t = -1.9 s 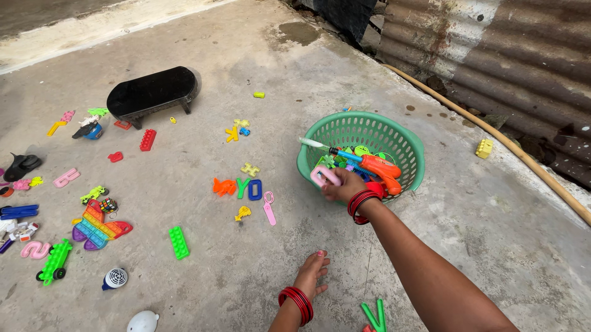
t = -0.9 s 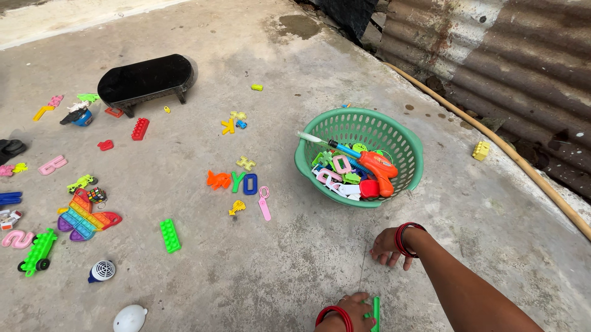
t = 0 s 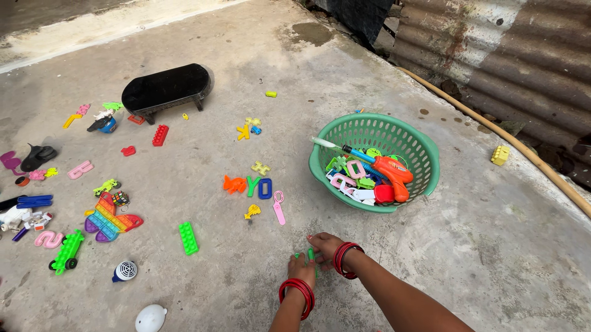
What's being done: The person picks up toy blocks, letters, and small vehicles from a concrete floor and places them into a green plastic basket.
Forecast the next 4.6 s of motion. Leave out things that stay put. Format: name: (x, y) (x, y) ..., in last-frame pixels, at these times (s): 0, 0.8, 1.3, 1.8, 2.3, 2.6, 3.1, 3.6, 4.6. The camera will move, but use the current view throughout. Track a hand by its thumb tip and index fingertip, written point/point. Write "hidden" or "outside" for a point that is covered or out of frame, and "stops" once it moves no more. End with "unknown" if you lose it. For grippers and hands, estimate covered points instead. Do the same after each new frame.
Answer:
green letter V: (311, 258) (358, 161) (364, 168) stops
left hand: (312, 259)/(301, 251) (339, 237)/(335, 230) (288, 254)/(283, 249) (153, 282)/(148, 280) (140, 274)/(138, 268) (185, 258)/(167, 243) (196, 272)/(163, 250) (207, 277)/(186, 259) (249, 278)/(220, 260)
right hand: (309, 238)/(312, 242) (377, 166)/(376, 157) (333, 231)/(328, 229) (275, 290)/(266, 276) (201, 283)/(193, 256) (197, 307)/(193, 265) (211, 322)/(201, 274) (218, 308)/(212, 268) (323, 305)/(322, 275)

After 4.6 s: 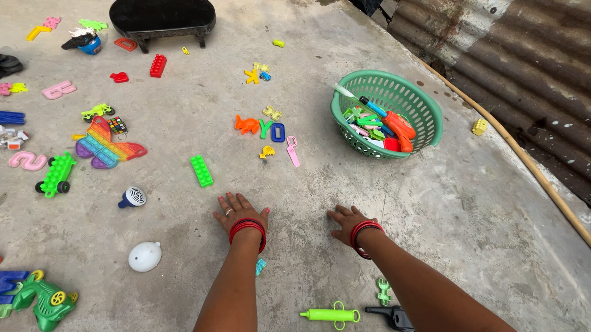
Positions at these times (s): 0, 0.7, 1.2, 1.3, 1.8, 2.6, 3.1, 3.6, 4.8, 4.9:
small red toy: hidden hidden (379, 245) (382, 219) hidden hidden hidden hidden hidden hidden
pale green toy figure: (383, 291) (383, 291) (383, 291) (383, 291) (383, 291) (382, 199) (432, 140) (432, 140) hidden hidden
black toy walkie-talkie: (395, 317) (395, 317) (395, 317) (395, 317) (395, 317) (395, 317) (395, 317) (393, 312) (390, 133) (390, 133)
lime green toy syringe: (331, 315) (331, 315) (331, 315) (331, 315) (331, 315) (331, 315) (331, 315) (331, 315) (335, 323) (340, 328)
left hand: (267, 209)/(238, 194) (400, 259)/(377, 237) (371, 223)/(375, 237) (364, 196)/(375, 213) (366, 220)/(363, 228) (368, 177)/(363, 174) (372, 218)/(372, 223) (368, 313)/(371, 303) (338, 309)/(327, 296) (336, 314)/(329, 298)
right hand: (332, 234)/(329, 212) (410, 263)/(412, 240) (376, 249)/(377, 241) (382, 223)/(382, 214) (388, 222)/(384, 217) (384, 196)/(389, 196) (413, 194)/(406, 189) (393, 285)/(403, 306) (375, 230)/(368, 228) (368, 247)/(362, 245)

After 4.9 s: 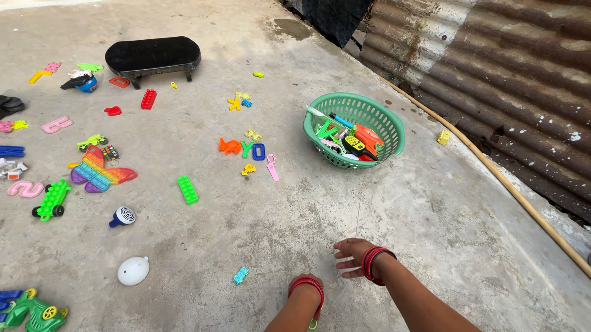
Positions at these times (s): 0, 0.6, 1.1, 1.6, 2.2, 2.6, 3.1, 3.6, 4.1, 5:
green plastic basket: (355, 130) (355, 130) (355, 130) (355, 130) (355, 130) (355, 130) (355, 130) (351, 127) (354, 138) (314, 174)
lime green toy syringe: (314, 322) (327, 255) (277, 199) stops
small turquoise toy: (240, 275) (240, 275) (240, 275) (240, 275) (247, 275) (287, 247) hidden hidden hidden hidden
left hand: (315, 316)/(308, 302) (324, 233)/(319, 224) (337, 128)/(338, 137) (286, 181)/(283, 187) (255, 257)/(247, 271) (292, 224)/(292, 236) (327, 139)/(331, 142) (305, 164)/(310, 167) (303, 179)/(305, 181) (269, 188)/(265, 179)
right hand: (340, 248)/(336, 247) (329, 235)/(325, 241) (389, 135)/(373, 142) (336, 187)/(317, 195) (258, 254)/(253, 268) (294, 242)/(292, 242) (375, 140)/(365, 141) (354, 161)/(361, 155) (352, 186)/(354, 174) (361, 190)/(386, 175)

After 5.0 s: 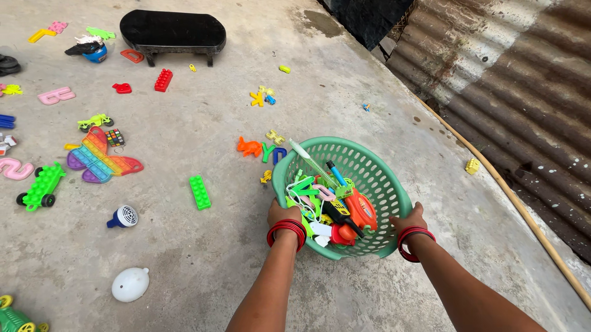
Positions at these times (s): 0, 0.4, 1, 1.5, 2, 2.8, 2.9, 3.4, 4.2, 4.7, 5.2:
green plastic basket: (342, 196) (334, 201) (333, 201) (341, 185) (339, 179) (349, 179) (354, 175) (385, 171) (380, 143) (326, 103) (339, 102)
left hand: (295, 209)/(290, 198) (283, 208)/(273, 196) (282, 210)/(270, 196) (292, 196)/(282, 187) (293, 205)/(282, 196) (307, 204)/(288, 202) (308, 201)/(290, 196) (337, 174)/(325, 160) (332, 144)/(321, 135) (283, 124)/(267, 114) (295, 137)/(278, 129)
right hand: (391, 220)/(418, 205) (386, 233)/(408, 219) (385, 232)/(409, 217) (386, 209)/(404, 194) (379, 189)/(390, 171) (375, 193)/(385, 176) (378, 193)/(388, 177) (388, 208)/(410, 200) (405, 181)/(427, 176) (368, 130)/(388, 111) (365, 125)/(377, 106)

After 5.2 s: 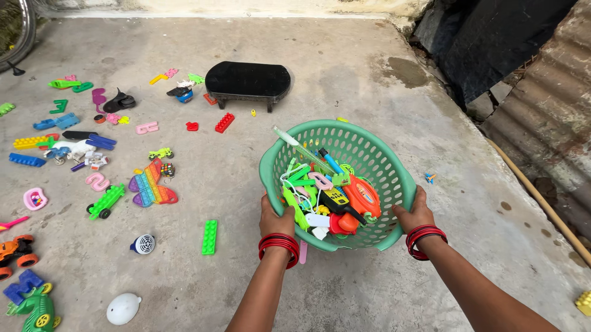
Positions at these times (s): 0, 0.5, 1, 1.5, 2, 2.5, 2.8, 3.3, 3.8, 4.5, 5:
green plastic basket: (337, 184) (363, 183) (370, 183) stops
small blue and orange toy: (429, 177) (429, 177) (429, 177) (429, 177) (415, 182) hidden hidden hidden (343, 183) stops
pale yellow building block: (585, 302) (585, 302) (585, 302) (585, 302) (585, 302) (585, 302) (585, 302) (585, 302) (585, 302) (564, 289) (476, 183)
left hand: (290, 209)/(277, 195) (319, 208)/(305, 201) (319, 214)/(305, 212) (316, 239)/(320, 241) (430, 211)/(418, 211) (415, 216)/(403, 221) (422, 218)/(417, 223) (367, 173)/(345, 166) (499, 222)/(485, 197) (583, 294)/(571, 269) (477, 205)/(467, 182)
right hand: (395, 207)/(418, 185) (402, 197)/(422, 177) (413, 181)/(420, 176) (420, 183)/(420, 179) (426, 197)/(419, 177) (424, 216)/(413, 203) (424, 225)/(418, 219) (392, 186)/(388, 170) (470, 210)/(474, 197) (559, 287)/(566, 279) (461, 190)/(462, 177)

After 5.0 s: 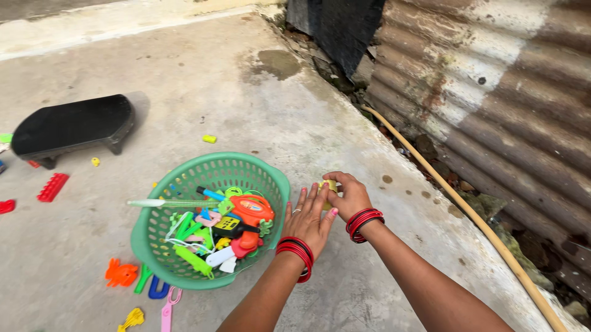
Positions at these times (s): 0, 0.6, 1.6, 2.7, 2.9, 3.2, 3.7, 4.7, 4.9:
green plastic basket: (211, 219) (205, 217) (260, 227) stops
pale yellow building block: (328, 185) (235, 231) stops
pink toy scissor blade: (169, 311) hidden hidden (180, 276) (229, 230) (291, 256) (291, 256) (291, 256) hidden
small yellow toy animal: (132, 319) (132, 319) (132, 319) (132, 319) (132, 319) (132, 319) (132, 319) (226, 223) (280, 197)
left hand: (334, 210)/(324, 183) (158, 237)/(140, 228) (175, 262)/(181, 249) (145, 254)/(183, 250) (157, 246)/(202, 234) (150, 249)/(186, 240) (108, 291)/(132, 287) (159, 237)/(197, 226) (163, 241)/(198, 232)
right hand: (327, 192)/(326, 176) (259, 207)/(257, 185) (228, 227)/(206, 207) (191, 268)/(196, 249) (236, 235)/(239, 219) (253, 226)/(257, 209) (138, 299)/(150, 299) (237, 223)/(230, 217) (276, 200)/(280, 190)

